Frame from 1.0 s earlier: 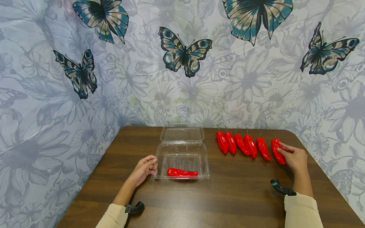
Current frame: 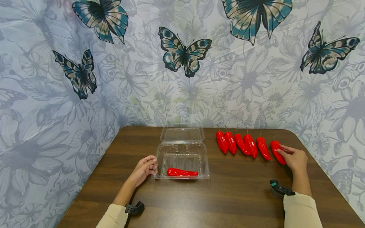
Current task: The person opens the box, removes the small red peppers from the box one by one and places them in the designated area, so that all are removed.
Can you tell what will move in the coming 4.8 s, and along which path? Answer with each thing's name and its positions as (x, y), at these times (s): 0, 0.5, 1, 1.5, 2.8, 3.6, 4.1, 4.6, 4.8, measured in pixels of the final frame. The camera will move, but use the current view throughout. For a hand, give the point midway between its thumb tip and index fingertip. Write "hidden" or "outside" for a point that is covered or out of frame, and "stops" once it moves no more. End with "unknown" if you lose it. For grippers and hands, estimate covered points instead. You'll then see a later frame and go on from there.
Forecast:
right hand: (282, 148) (284, 149) (288, 146) (286, 135) (250, 127) (228, 133) (216, 139) (200, 150) (193, 156)

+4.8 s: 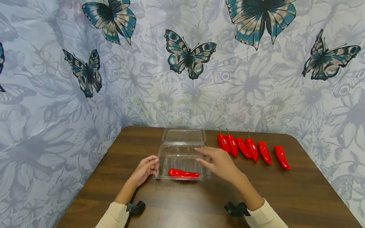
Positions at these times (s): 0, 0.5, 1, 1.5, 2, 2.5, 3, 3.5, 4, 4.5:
right hand: (196, 156) (188, 164) (183, 169) (180, 172) (181, 173) (181, 174) (181, 173) (182, 173) (182, 172) (181, 170)

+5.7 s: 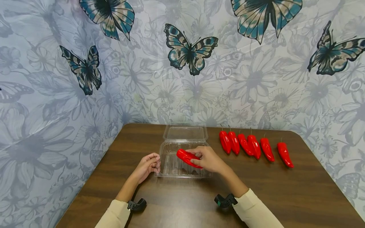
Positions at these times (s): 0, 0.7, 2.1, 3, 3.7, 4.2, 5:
red pepper: (189, 158) (200, 152) (230, 161) (232, 165) (232, 168) stops
right hand: (188, 158) (201, 151) (231, 160) (233, 163) (233, 166) stops

